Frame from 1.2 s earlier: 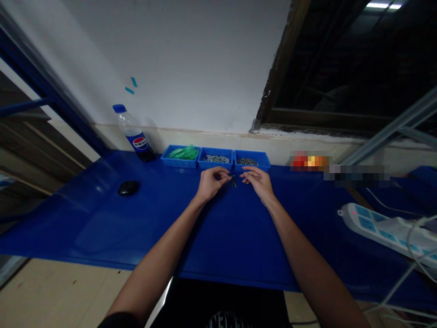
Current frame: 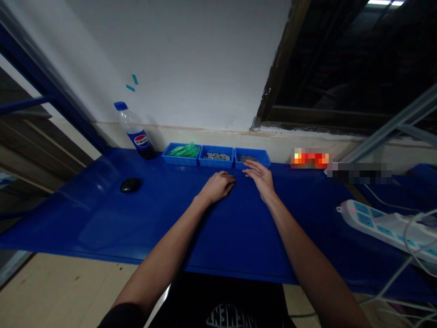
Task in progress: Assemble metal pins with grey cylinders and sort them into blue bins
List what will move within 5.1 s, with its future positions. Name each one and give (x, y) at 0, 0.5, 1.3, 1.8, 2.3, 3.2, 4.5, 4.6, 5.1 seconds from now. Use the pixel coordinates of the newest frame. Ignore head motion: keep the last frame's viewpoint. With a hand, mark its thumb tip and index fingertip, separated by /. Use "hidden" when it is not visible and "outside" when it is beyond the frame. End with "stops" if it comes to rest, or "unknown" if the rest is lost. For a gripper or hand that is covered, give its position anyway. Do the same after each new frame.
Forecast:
left hand: (233, 184)/(239, 183) (229, 181)/(233, 182) (231, 171)/(230, 170) (232, 173)/(233, 174) (225, 181)/(231, 179) (235, 171)/(230, 171) (224, 160)/(226, 171) (225, 161)/(227, 172) (224, 169)/(221, 177)
right hand: (245, 170)/(246, 162) (245, 171)/(245, 164) (242, 172)/(241, 167) (237, 177)/(237, 175) (243, 169)/(244, 165) (241, 171)/(238, 169) (245, 168)/(245, 160) (245, 169)/(243, 164) (243, 181)/(235, 176)

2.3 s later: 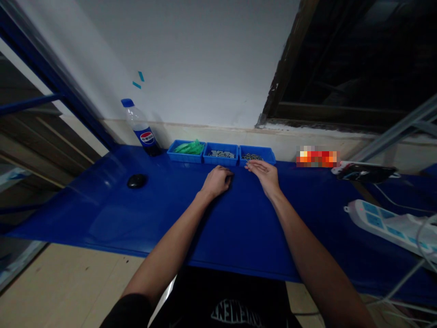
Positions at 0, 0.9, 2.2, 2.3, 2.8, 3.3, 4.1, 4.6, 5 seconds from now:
left hand: (229, 178)/(235, 177) (239, 168)/(235, 168) (228, 157)/(231, 169) (229, 159)/(231, 170) (228, 166)/(225, 175) (225, 171)/(227, 183) (227, 178)/(235, 176) (221, 177)/(225, 175) (224, 179)/(229, 177)
right hand: (248, 166)/(249, 163) (245, 169)/(243, 167) (250, 166)/(249, 157) (249, 167)/(247, 161) (247, 178)/(239, 173) (253, 179)/(249, 175) (251, 183)/(245, 173) (254, 181)/(251, 173) (251, 182)/(248, 173)

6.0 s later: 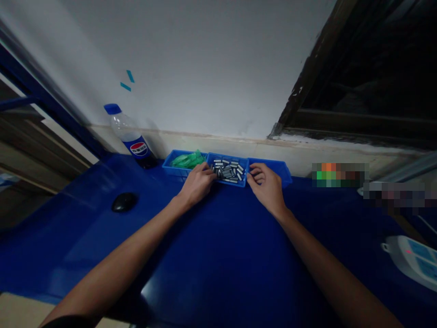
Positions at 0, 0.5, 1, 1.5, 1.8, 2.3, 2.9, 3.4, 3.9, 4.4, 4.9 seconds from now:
blue plastic bin: (228, 170) (224, 178) (225, 175) (224, 180) (226, 179) (227, 165) (223, 167) stops
blue plastic bin: (270, 169) (270, 169) (270, 169) (270, 169) (270, 169) (267, 170) (264, 171) (271, 178) (231, 167) (210, 174) (219, 185)
pile of grey cylinders: (228, 170) (225, 178) (227, 181) (235, 209) stops
pile of metal pins: (264, 173) (264, 173) (264, 173) (264, 173) (264, 173) (261, 172) (258, 171) (267, 179) (248, 182) (225, 185) (236, 199)
left hand: (212, 180)/(216, 183) (220, 196)/(218, 193) (234, 196)/(231, 193) (237, 204)/(236, 195) (240, 203)/(239, 192) (218, 196)/(214, 191) (239, 206)/(240, 194) (241, 198)/(242, 191) (227, 174)/(219, 151) (205, 182)/(202, 152) (225, 200)/(222, 161)
right hand: (248, 174)/(248, 168) (242, 180)/(241, 168) (244, 185)/(245, 177) (246, 190)/(245, 187) (246, 191)/(245, 188) (244, 164)/(250, 153) (255, 167)/(258, 165) (263, 191)/(279, 191) (247, 189)/(250, 180) (237, 197)/(241, 196) (246, 194)/(244, 190)

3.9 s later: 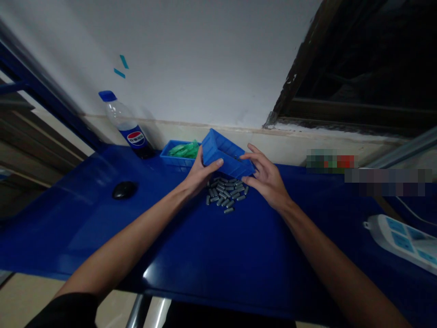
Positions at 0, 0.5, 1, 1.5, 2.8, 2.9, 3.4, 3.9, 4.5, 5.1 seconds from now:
blue plastic bin: (227, 155) (207, 162) (216, 172) (232, 164) (261, 160) stops
blue plastic bin: (180, 154) (180, 154) (180, 154) (180, 154) (180, 154) (180, 154) (180, 154) (173, 154) (165, 157) (225, 158)
pile of metal pins: (244, 170) (221, 173) (232, 187) (230, 192) stops
bunch of green plastic bags: (184, 150) (184, 150) (184, 150) (184, 150) (184, 150) (184, 150) (184, 150) (180, 150) (185, 152) (224, 175)
left hand: (223, 160)/(216, 140) (203, 167)/(199, 140) (222, 184)/(218, 148) (239, 179)/(230, 142) (224, 171)/(220, 161) (225, 171)/(220, 160) (207, 171)/(204, 166) (180, 170)/(181, 181) (175, 164)/(175, 146) (228, 179)/(221, 133)
right hand: (242, 174)/(245, 166) (233, 184)/(237, 183) (241, 181)/(239, 178) (244, 180)/(247, 171) (264, 171)/(258, 166) (263, 172)/(258, 165) (234, 166)/(224, 157) (188, 163)/(191, 165) (193, 163)/(195, 159) (245, 167)/(229, 160)

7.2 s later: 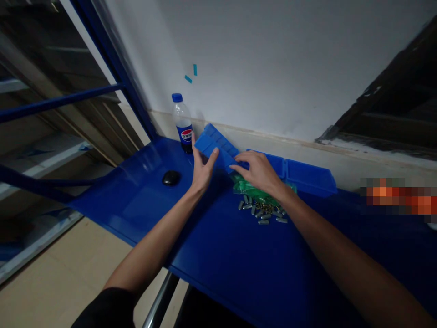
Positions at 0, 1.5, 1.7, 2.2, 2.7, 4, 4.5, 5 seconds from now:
right hand: (231, 167)/(230, 166) (302, 174)/(298, 169) (303, 177)/(298, 179) (306, 182)/(300, 180) (302, 195)/(315, 215) (273, 171)/(270, 172) (269, 178)/(263, 177) (267, 174)/(274, 168)

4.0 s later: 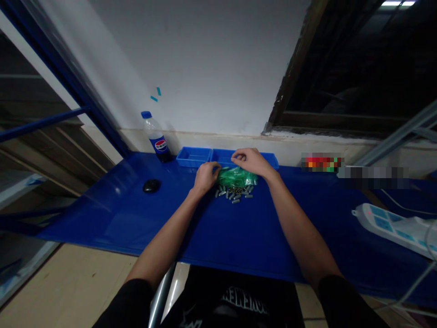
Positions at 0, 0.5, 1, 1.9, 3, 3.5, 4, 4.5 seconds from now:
small green plastic bag: (226, 169) (223, 172) (223, 161) (188, 158) (188, 158) (188, 158) hidden hidden
small green plastic bag: hidden hidden hidden hidden (228, 164) (207, 153) (191, 158) (191, 158)
left hand: (218, 170)/(222, 169) (220, 169)/(222, 168) (221, 159)/(219, 161) (203, 152)/(204, 154) (229, 171)/(225, 177) (207, 152)/(208, 159) (210, 153)/(212, 159) (213, 154)/(215, 161)
right hand: (233, 161)/(231, 162) (232, 167)/(228, 168) (227, 163)/(233, 159) (236, 166)/(233, 163) (233, 162)/(230, 149) (238, 169)/(232, 163) (245, 180)/(232, 171) (247, 176)/(233, 170)

